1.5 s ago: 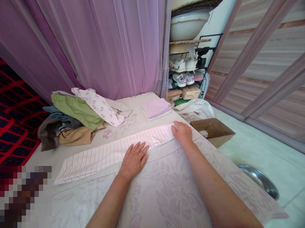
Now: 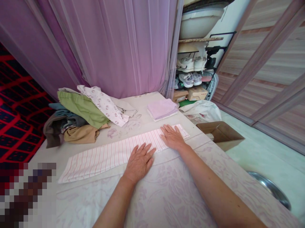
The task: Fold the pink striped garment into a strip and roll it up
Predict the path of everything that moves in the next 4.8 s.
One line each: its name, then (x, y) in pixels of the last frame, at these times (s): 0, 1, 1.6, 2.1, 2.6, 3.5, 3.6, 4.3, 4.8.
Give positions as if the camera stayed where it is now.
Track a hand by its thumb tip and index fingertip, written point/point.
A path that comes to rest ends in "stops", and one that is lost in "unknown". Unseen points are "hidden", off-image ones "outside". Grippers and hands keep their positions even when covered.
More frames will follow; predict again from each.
pink striped garment: (126, 150) (126, 150) (126, 150) (127, 150) (125, 134) (131, 152) (131, 153) (131, 152) (130, 150)
left hand: (153, 159)/(156, 150) (115, 157)/(111, 148) (95, 152)/(97, 147) (90, 156)/(90, 154) unknown
right hand: (162, 135)/(161, 128) (144, 149)/(142, 140) (159, 136)/(155, 132) (168, 133)/(165, 132) (174, 120)/(170, 120) (186, 142)/(175, 139) (185, 141)/(174, 139) (147, 137)/(144, 135) (146, 135)/(145, 138)

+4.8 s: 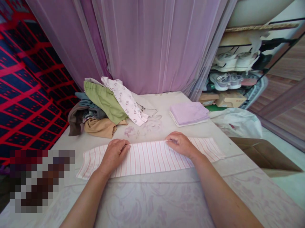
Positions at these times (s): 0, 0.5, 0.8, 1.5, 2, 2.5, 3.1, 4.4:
left hand: (129, 146)/(129, 147) (129, 145)/(126, 146) (126, 145)/(122, 148) (134, 161)/(135, 147) (128, 173)/(130, 171) (127, 174)/(128, 175) (140, 170)/(141, 157) (137, 169)/(139, 161)
right hand: (167, 142)/(165, 145) (165, 139)/(164, 141) (164, 140)/(166, 143) (156, 164)/(154, 162) (159, 166)/(156, 168) (159, 169)/(157, 170) (144, 147)/(142, 143) (139, 144)/(139, 144)

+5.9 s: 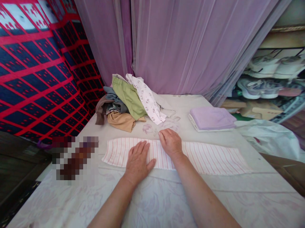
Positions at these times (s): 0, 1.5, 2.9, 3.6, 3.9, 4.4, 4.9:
pink striped garment: (163, 158) (160, 151) (163, 151) (162, 150) (163, 152) (166, 153) (166, 153)
right hand: (159, 134)/(159, 137) (207, 148)/(203, 139) (236, 158)/(238, 155) (254, 157)/(246, 155) (238, 155)/(239, 163) (247, 156)/(244, 156) (255, 157)/(253, 156)

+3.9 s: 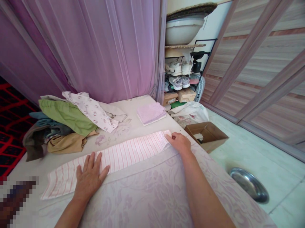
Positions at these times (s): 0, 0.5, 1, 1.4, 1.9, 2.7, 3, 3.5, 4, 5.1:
pink striped garment: (114, 158) (117, 157) (117, 157) (116, 158) (116, 157) (120, 155) (117, 156) (117, 157) (117, 156) (119, 155)
left hand: (105, 166)/(100, 154) (105, 166)/(100, 155) (106, 166)/(100, 155) (106, 166)/(100, 155) (107, 166)/(101, 154) (116, 169)/(117, 170) (114, 171)/(116, 171) (114, 171)/(115, 170) (113, 171)/(114, 171) (111, 170)/(114, 170)
right hand: (168, 135)/(171, 140) (172, 133)/(172, 134) (175, 133)/(176, 132) (172, 135)/(175, 137) (170, 138)/(173, 140) (170, 139)/(171, 137) (171, 142)/(172, 142) (171, 142)/(171, 143) (170, 142)/(171, 143) (139, 151)/(139, 142)

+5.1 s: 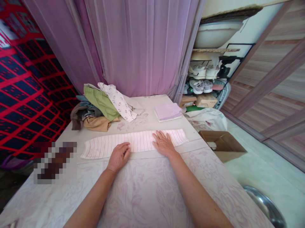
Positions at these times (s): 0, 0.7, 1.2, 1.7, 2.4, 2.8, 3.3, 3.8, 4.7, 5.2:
left hand: (129, 150)/(130, 151) (90, 148)/(87, 148) (88, 148)/(86, 152) (89, 147)/(83, 143) (113, 155)/(115, 155) (114, 157)/(115, 155) (138, 161)/(140, 150) (139, 160)/(142, 151) (147, 159)/(149, 147) (147, 158)/(148, 146)
right hand: (153, 142)/(153, 134) (142, 143)/(143, 136) unknown

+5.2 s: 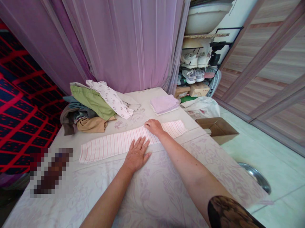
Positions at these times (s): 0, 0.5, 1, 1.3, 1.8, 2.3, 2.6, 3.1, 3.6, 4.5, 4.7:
left hand: (150, 153)/(149, 141) (150, 154)/(150, 142) (150, 154)/(150, 143) (150, 154)/(150, 142) (150, 153)/(151, 143) (157, 152)/(157, 142) (157, 152)/(158, 142) (157, 152)/(158, 143) (161, 151)/(162, 142) (168, 149)/(168, 139) (169, 149)/(170, 138)
right hand: (145, 126)/(145, 126) (149, 129)/(146, 126) (156, 143)/(153, 143) (156, 143)/(154, 144) (168, 138)/(163, 137) (164, 142)/(161, 141) (162, 141)/(160, 142) (165, 140)/(162, 142) (174, 138)/(170, 138) (184, 129)/(183, 129) (185, 129)/(184, 129)

